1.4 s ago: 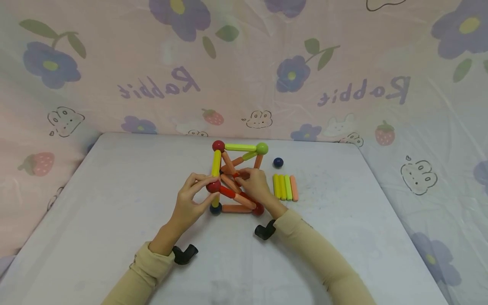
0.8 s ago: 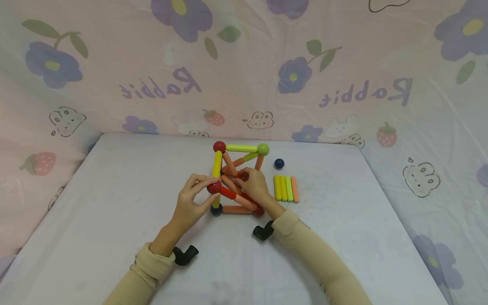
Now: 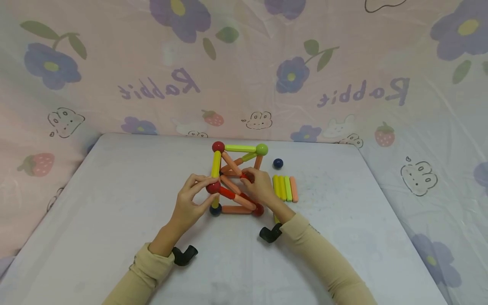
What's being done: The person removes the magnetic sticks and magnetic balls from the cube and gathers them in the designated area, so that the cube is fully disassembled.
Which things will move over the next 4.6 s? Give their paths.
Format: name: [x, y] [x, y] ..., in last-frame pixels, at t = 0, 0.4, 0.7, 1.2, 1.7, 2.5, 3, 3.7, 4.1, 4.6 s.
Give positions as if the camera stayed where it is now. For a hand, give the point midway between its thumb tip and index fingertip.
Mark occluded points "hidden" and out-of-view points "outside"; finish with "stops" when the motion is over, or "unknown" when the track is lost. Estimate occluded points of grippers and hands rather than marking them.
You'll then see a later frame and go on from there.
short red magnetic stick: [247, 177] [248, 177] [258, 182] [277, 202] [287, 218] [283, 220] stops
right hand: [242, 177] [244, 176] [252, 182] [275, 196] [286, 211] [283, 210] [265, 189] [233, 163] [229, 161] [228, 158]

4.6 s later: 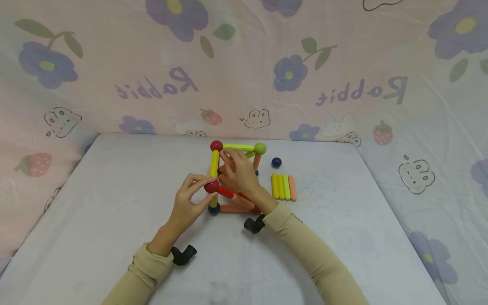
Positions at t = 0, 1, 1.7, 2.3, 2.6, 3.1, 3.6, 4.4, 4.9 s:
long orange magnetic stick: [229, 162] [231, 164] [256, 174] [282, 182] [292, 185] [298, 187] stops
left hand: [217, 188] [217, 188] [217, 188] [217, 188] [217, 188] [217, 188] [217, 188] [205, 161] [212, 144]
right hand: [226, 157] [228, 158] [254, 167] [281, 176] [293, 177] [300, 179] [299, 179] [273, 181] [229, 188]

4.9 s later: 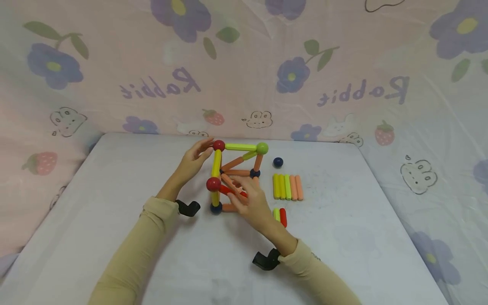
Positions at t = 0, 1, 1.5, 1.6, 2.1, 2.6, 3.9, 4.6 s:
magnetic stick-and-ball cube frame: [236, 180] [234, 180] [227, 180] [227, 181] [226, 178] [226, 177] [229, 183] [229, 182]
red magnetic ball: [213, 184] [213, 188] [218, 192] [220, 193] [233, 190] [245, 186] [259, 181] [264, 180]
long yellow magnetic stick: [217, 164] [214, 166] [211, 171] [211, 172] [215, 175] [222, 178] [234, 180] [235, 180]
long yellow magnetic stick: [215, 199] [215, 203] hidden hidden hidden [243, 200] [255, 195] [255, 194]
left hand: [214, 144] [214, 144] [205, 151] [203, 153] [197, 161] [198, 170] [222, 182] [222, 182]
right hand: [231, 187] [214, 189] [218, 193] [220, 194] [232, 191] [243, 187] [253, 181] [259, 178]

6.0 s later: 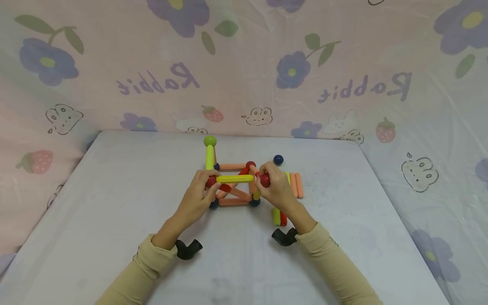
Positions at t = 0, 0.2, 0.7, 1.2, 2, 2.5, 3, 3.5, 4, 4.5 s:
red magnetic ball: [265, 180] [265, 178] [287, 170] [296, 162] [294, 159] [290, 160] stops
right hand: [261, 177] [261, 175] [278, 168] [294, 160] [291, 158] [290, 159] [290, 158] [292, 158] [280, 161] [231, 181]

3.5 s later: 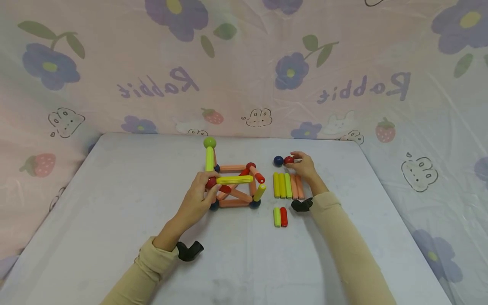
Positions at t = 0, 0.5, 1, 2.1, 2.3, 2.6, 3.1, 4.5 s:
long yellow magnetic stick: [235, 180] [235, 180] [229, 181] [226, 180] [230, 180] [244, 182] [269, 180] [307, 185]
left hand: [221, 183] [222, 182] [218, 180] [210, 181] stops
right hand: [292, 159] [280, 162] [231, 183] [219, 183] [225, 182] [238, 182] [262, 177] [307, 175]

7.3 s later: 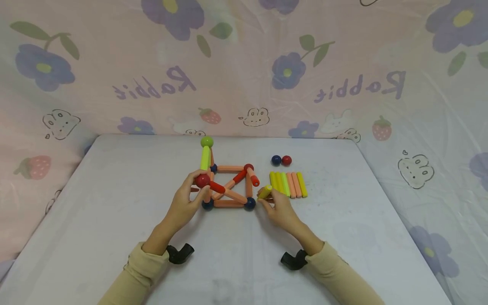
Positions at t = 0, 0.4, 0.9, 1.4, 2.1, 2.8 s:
long yellow magnetic stick: [265, 194] [284, 185] [303, 178] [309, 180] [308, 184] [306, 175]
right hand: [261, 198] [282, 190] [305, 182] [313, 184] [311, 185] [298, 183]

